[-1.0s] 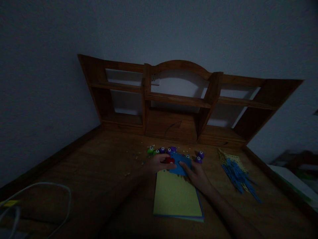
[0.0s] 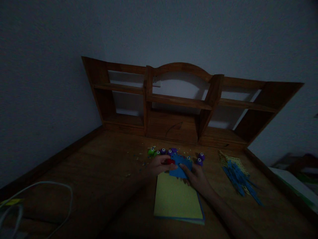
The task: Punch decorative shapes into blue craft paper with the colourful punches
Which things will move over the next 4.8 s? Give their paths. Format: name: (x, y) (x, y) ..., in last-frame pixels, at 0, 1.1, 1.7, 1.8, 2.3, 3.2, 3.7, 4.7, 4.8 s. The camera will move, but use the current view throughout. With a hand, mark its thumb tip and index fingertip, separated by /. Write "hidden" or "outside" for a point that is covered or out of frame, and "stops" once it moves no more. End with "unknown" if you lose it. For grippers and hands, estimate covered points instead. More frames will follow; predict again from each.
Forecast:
red craft punch: (169, 162) (169, 162) (169, 162) (169, 161) (169, 161) (156, 151) (151, 150) hidden hidden
left hand: (177, 167)/(175, 165) (176, 165)/(174, 165) (176, 165)/(174, 166) (177, 164)/(174, 166) (177, 165)/(176, 164) (157, 146)/(157, 155) (150, 144)/(155, 151) (167, 157)/(160, 159) (166, 158)/(160, 160)

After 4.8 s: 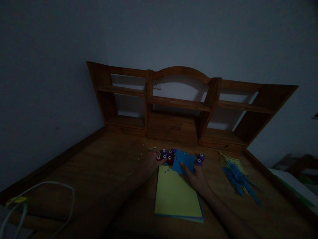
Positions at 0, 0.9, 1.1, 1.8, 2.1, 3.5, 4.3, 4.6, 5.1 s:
blue craft paper square: (184, 163) (184, 163) (184, 163) (185, 161) (185, 162) (192, 153) (189, 156) stops
left hand: (166, 159)/(160, 160) (166, 163)/(162, 158) (165, 163)/(161, 160) (164, 162)/(160, 161) (163, 162)/(160, 160) (153, 149)/(156, 146) (158, 157)/(158, 151) stops
right hand: (183, 165)/(186, 174) (183, 165)/(186, 174) (183, 165)/(187, 174) (184, 164)/(188, 173) (184, 164)/(188, 173) (192, 156)/(194, 165) (188, 160)/(190, 168) stops

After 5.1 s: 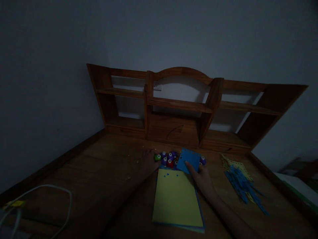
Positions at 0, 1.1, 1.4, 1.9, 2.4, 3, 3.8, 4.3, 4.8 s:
blue craft paper square: (189, 161) (189, 162) (189, 161) (188, 162) (187, 164) (186, 165) (185, 166) (185, 168) hidden
green craft punch: (158, 157) (158, 149) (157, 147) (163, 150) (171, 160) (171, 162) (171, 162) (173, 167) (174, 168)
left hand: (158, 161)/(158, 155) (160, 150)/(158, 147) (160, 150)/(158, 145) (166, 153)/(166, 147) (170, 158)/(172, 156) (174, 165)/(173, 161) (173, 165)/(174, 162) (176, 173)/(176, 166) (177, 173)/(175, 167)
right hand: (188, 164)/(191, 173) (188, 165)/(190, 173) (188, 165)/(190, 172) (187, 164)/(188, 173) (186, 166)/(187, 174) (186, 168)/(188, 175) (185, 169)/(189, 178) (184, 171)/(186, 178) unknown

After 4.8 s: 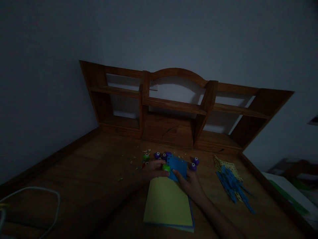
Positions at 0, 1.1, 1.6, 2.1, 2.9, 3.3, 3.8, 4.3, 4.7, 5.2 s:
blue craft paper square: hidden (177, 171) (176, 170) (178, 168) (180, 166) (185, 163) (189, 160) (189, 160) (188, 160) (186, 161)
green craft punch: (166, 169) (165, 169) (165, 168) (165, 166) (147, 145) (147, 150) hidden hidden hidden hidden
left hand: (169, 174)/(168, 168) (170, 174)/(167, 171) (169, 172)/(167, 169) (169, 169)/(167, 167) (152, 147)/(149, 142) (151, 151)/(147, 149) unknown

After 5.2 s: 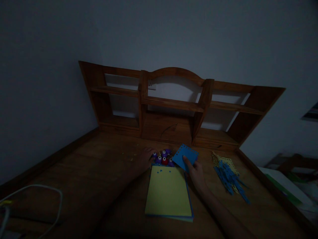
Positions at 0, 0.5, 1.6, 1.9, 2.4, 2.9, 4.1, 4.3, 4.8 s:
purple craft punch: (155, 155) (154, 149) (162, 154) (162, 156) (163, 154) (161, 153) (161, 152) (161, 154) (163, 155)
left hand: (154, 157)/(159, 153) (155, 150)/(157, 144) (166, 153)/(169, 155) (163, 150)/(169, 152) (166, 153)/(167, 149) (166, 153)/(166, 153) (167, 154)/(165, 154) (167, 153)/(165, 156) (166, 153)/(165, 159)

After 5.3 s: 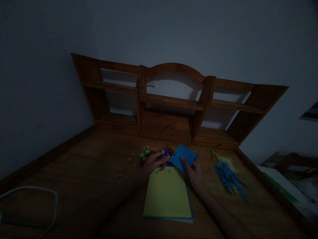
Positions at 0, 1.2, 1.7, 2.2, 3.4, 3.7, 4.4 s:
blue craft paper square: (183, 157) (184, 156) (185, 155) (187, 152) (184, 159) (183, 160) (181, 161)
purple craft punch: (162, 157) hidden hidden (191, 170) (168, 161) (168, 161) (169, 164)

